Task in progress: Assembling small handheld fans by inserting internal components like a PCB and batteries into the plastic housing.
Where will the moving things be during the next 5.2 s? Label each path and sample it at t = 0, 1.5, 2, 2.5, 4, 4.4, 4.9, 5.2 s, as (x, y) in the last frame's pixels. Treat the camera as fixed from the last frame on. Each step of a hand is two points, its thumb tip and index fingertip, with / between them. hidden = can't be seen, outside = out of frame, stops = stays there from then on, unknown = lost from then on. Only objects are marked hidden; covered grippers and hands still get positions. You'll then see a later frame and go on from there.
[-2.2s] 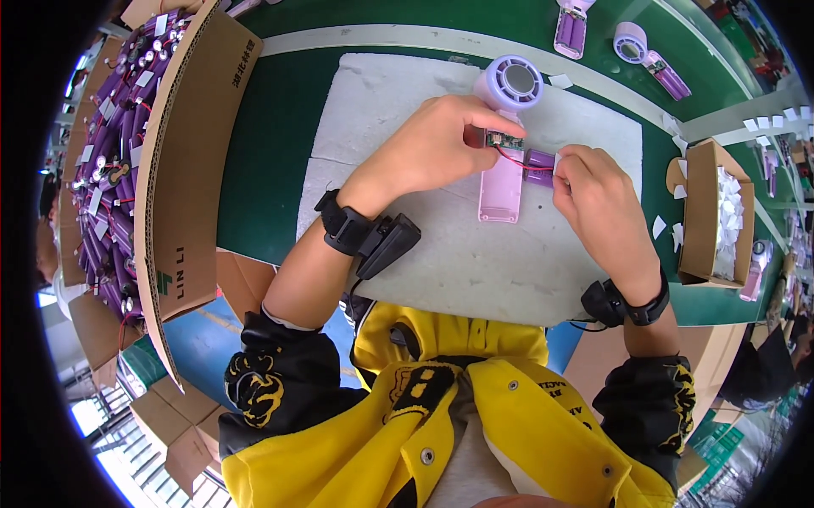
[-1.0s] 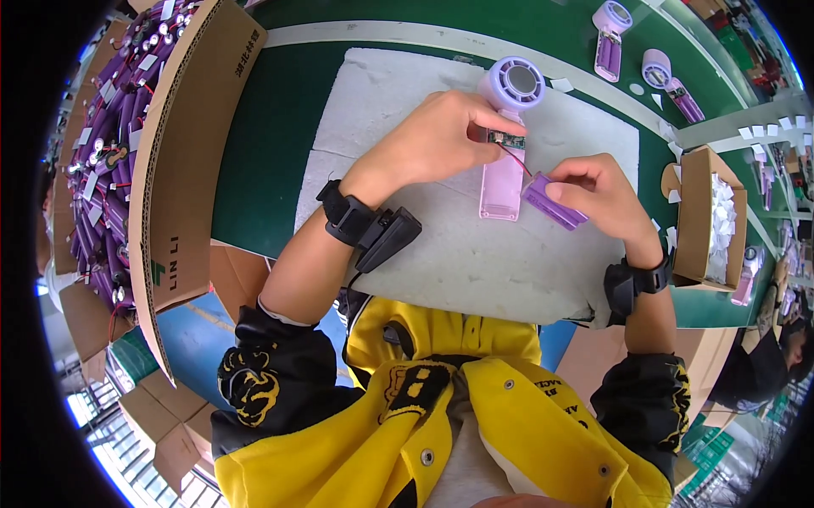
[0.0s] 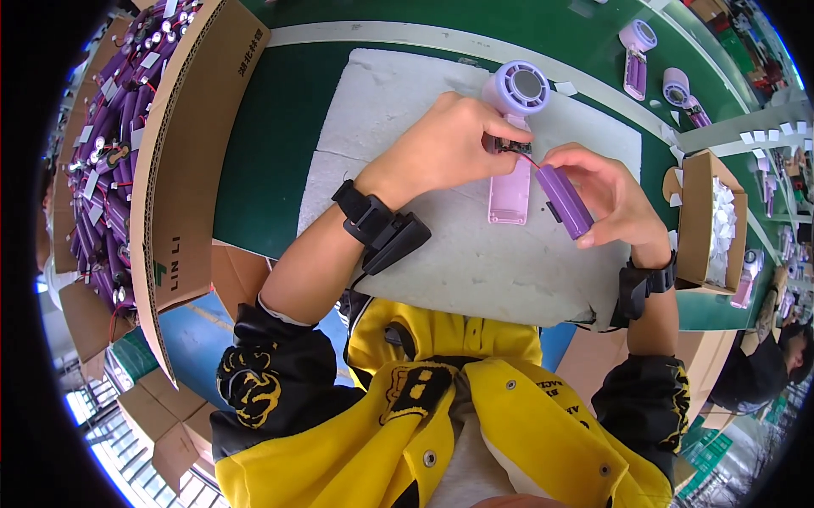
purple battery pack: (563, 201) (514, 197) (512, 190) (513, 191) (506, 186) (506, 186) (502, 183) (504, 179)
left hand: (509, 160)/(526, 138) (500, 153)/(529, 136) (506, 151)/(531, 140) (504, 156)/(530, 140) (513, 181)/(526, 143) (508, 176)/(526, 139) stops
right hand: (579, 248)/(542, 158) (520, 230)/(515, 167) (518, 220)/(525, 180) (512, 222)/(536, 199) (512, 224)/(541, 210) (507, 221)/(539, 202) (503, 222)/(536, 204) (503, 214)/(531, 183)

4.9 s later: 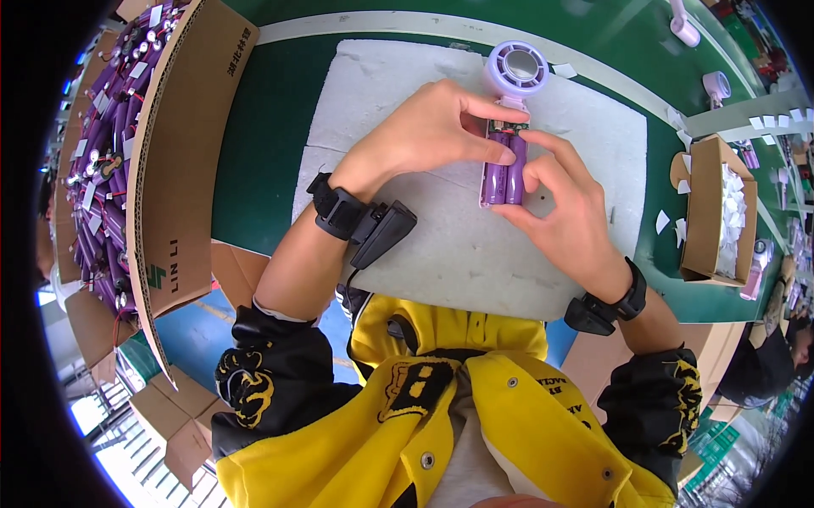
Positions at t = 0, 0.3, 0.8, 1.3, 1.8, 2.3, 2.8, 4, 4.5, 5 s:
lilac handheld fan housing: (510, 122) (510, 121) (514, 128) (516, 133) (519, 133) (698, 36) stops
purple battery pack: (504, 170) (504, 168) (506, 174) (508, 185) (512, 183) (703, 59) stops
small green circuit board: (507, 127) (510, 124) (500, 130) (503, 141) (521, 139) (620, 20) (620, 20) (620, 20) hidden hidden
lilac handheld fan housing: hidden hidden outside outside outside outside outside (576, 5) (496, 76) (543, 99)
small green circuit board: hidden hidden hidden outside outside outside outside hidden hidden (529, 81)
lilac handheld fan housing: (682, 23) (682, 23) (682, 23) (682, 23) (682, 23) (682, 23) (682, 23) hidden (685, 139) (685, 148)
left hand: (507, 162)/(523, 125) (501, 165)/(522, 122) (502, 170)/(518, 127) (507, 178)/(525, 134) (512, 172)/(535, 126) (509, 152)/(522, 120) (466, 136)/(478, 125) (567, 30)/(545, 12) (507, 88)/(486, 72) (542, 114)/(540, 81)
right hand: (503, 211)/(536, 192) (503, 203)/(531, 170) (510, 177)/(521, 137) (518, 176)/(516, 153) (511, 212)/(519, 149) (621, 106)/(633, 75) unknown

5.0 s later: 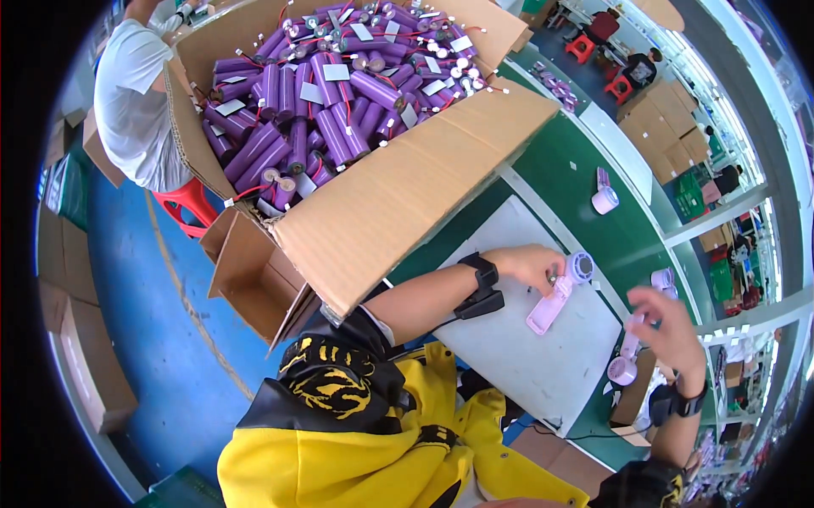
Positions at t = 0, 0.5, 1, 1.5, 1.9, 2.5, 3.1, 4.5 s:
lilac handheld fan housing: (561, 291) (569, 295) (559, 292) (553, 288) (551, 286) (544, 298) stops
small green circuit board: (553, 276) (552, 277) (552, 279) (539, 277) (533, 281) (533, 301) (533, 293) (540, 295)
purple battery pack: (378, 90) (402, 100) (598, 119) (562, 297) (537, 308) (524, 325) (530, 326) (537, 328)
left hand: (550, 298)/(557, 279) (559, 298)/(564, 285) (545, 300)/(553, 286) (530, 296)/(539, 284) (526, 300)/(543, 283) (521, 317)/(538, 303) (524, 307)/(537, 294) (532, 305)/(545, 299)
right hand: (628, 329)/(631, 295) (399, 111)/(402, 79) (608, 124)/(586, 108) (559, 291)/(570, 281) (542, 300)/(558, 292) (529, 312)/(548, 304) (531, 310)/(549, 304) (536, 317)/(555, 304)

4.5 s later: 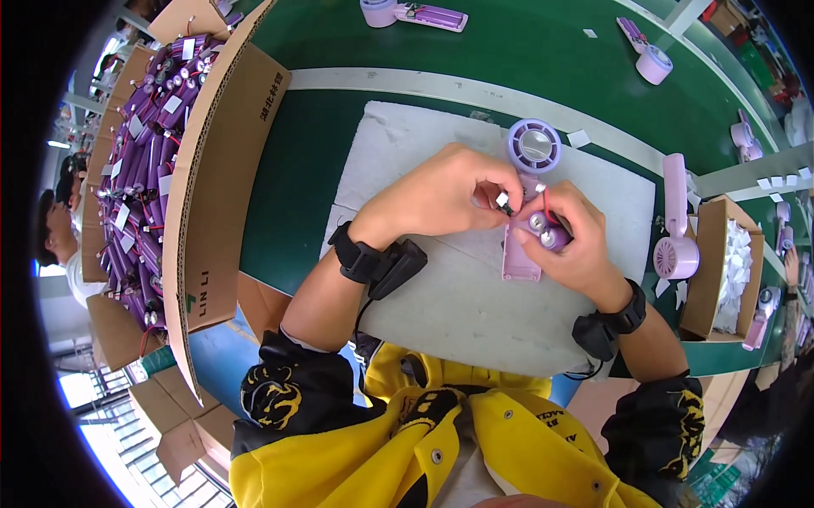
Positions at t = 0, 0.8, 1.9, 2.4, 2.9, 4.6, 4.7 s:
left hand: (498, 221)/(514, 205) (515, 204)/(513, 202) (506, 221)/(518, 213) (506, 221)/(516, 211) (509, 217)/(519, 208) stops
right hand: (520, 231)/(534, 204) (519, 216)/(527, 195) (527, 218)/(533, 222) (523, 226)/(529, 220) (527, 217)/(534, 213) (524, 216)/(527, 216) (523, 217)/(526, 217)

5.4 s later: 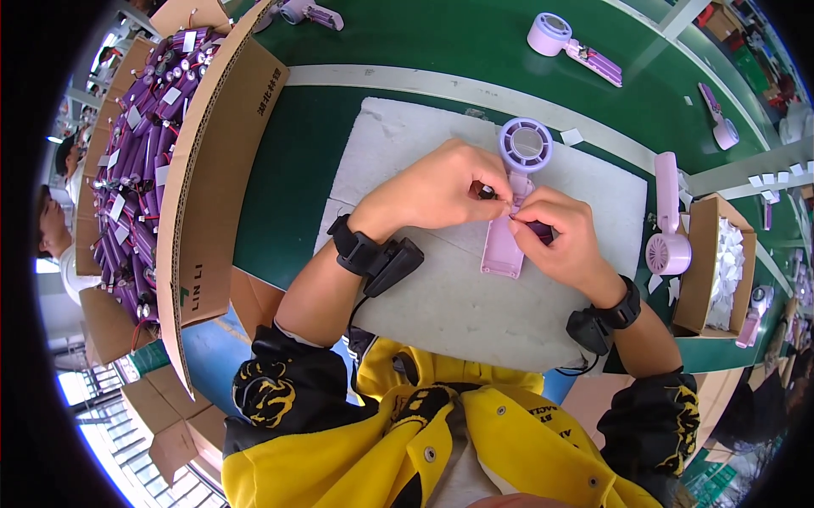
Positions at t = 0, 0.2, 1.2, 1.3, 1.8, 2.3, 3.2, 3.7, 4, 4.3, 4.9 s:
small green circuit board: (488, 192) (489, 193) (499, 193) (500, 194) (507, 191) (510, 188) (524, 194) stops
left hand: (499, 212)/(506, 203) (496, 214)/(507, 205) (486, 214)/(521, 187) (486, 215)/(520, 187) (490, 213)/(510, 188) (493, 209)/(513, 185) (490, 203)/(535, 182) (498, 198)/(523, 178) (496, 199)/(516, 182) stops

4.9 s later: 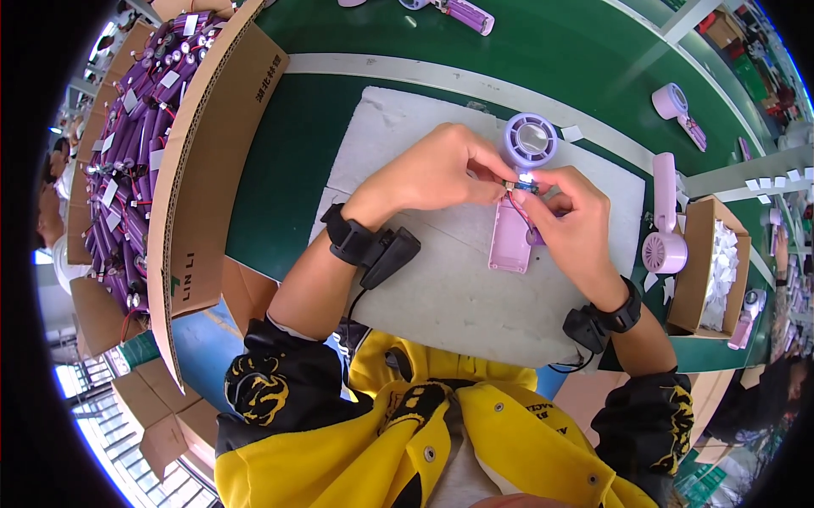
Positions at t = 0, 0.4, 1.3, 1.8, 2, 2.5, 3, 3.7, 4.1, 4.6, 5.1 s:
lilac handheld fan housing: (519, 193) (521, 192) (524, 193) (528, 193) (527, 193) (519, 166) (517, 165) (516, 166) (509, 166) stops
small green circuit board: (521, 185) (520, 191) (522, 191) (524, 196) (522, 197) (517, 165) (516, 165) (514, 164) (507, 166) stops
purple battery pack: (543, 231) (543, 231) (543, 231) (543, 231) (543, 231) (552, 206) stops
left hand: (493, 194)/(513, 179) (491, 200)/(509, 184) (498, 193)/(514, 184) (502, 192)/(527, 187) (512, 189)/(532, 185) (500, 176)/(529, 164) (497, 179)/(523, 164) (501, 178)/(527, 163) (495, 178)/(522, 161) stops
right hand: (521, 196)/(530, 179) (527, 196)/(534, 184) (530, 200)/(538, 185) (528, 198)/(542, 192) (532, 198)/(542, 189) (568, 204)/(571, 181) (566, 219)/(569, 213) (569, 218)/(572, 213) (564, 215)/(568, 208) (603, 199)/(612, 185) (616, 173)/(617, 166)

